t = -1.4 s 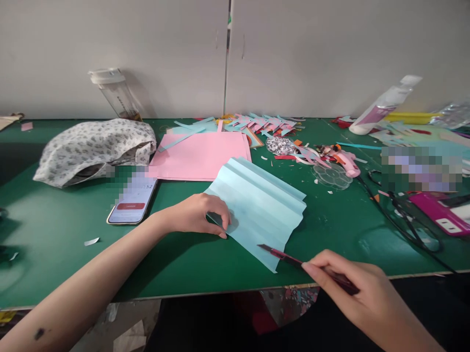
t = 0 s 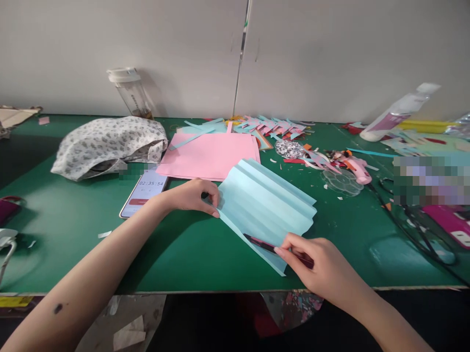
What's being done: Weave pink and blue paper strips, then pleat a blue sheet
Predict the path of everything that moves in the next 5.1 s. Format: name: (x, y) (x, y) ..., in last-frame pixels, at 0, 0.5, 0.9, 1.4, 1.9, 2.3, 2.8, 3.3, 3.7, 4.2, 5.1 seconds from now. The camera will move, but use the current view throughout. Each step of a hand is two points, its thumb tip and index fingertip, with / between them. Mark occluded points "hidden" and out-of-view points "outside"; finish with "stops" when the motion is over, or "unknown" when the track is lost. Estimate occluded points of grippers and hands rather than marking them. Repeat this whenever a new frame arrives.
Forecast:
pleated blue paper sheet: (266, 212) (265, 212) (265, 212) (265, 213) (265, 212) (265, 213) (269, 215) (260, 198) (263, 197) (263, 193) (270, 190)
dark red craft knife: (279, 250) (298, 240) (304, 270) (346, 305) (313, 288) (325, 334) (321, 251) (299, 210) stops
narrow blue paper strip: hidden hidden hidden hidden hidden hidden hidden (267, 250) (265, 247) (280, 244) (184, 223)
left hand: (218, 216)/(214, 210) (217, 217)/(213, 210) (218, 216)/(213, 209) (219, 217)/(214, 211) (219, 216)/(214, 210) (218, 216)/(214, 210) (233, 218)/(227, 207) (259, 266)/(260, 257) (261, 246)/(258, 246) (271, 242)/(270, 246) (218, 186)/(217, 185)
right hand: (279, 252)/(290, 265) (302, 241)/(313, 256) (301, 269)/(315, 283) (341, 305)/(356, 323) (313, 288)/(325, 307) (324, 327)/(341, 347) (328, 260)/(319, 253) (292, 261)/(281, 244) (302, 257)/(290, 253) (293, 252)/(289, 247) (301, 250)/(298, 240)

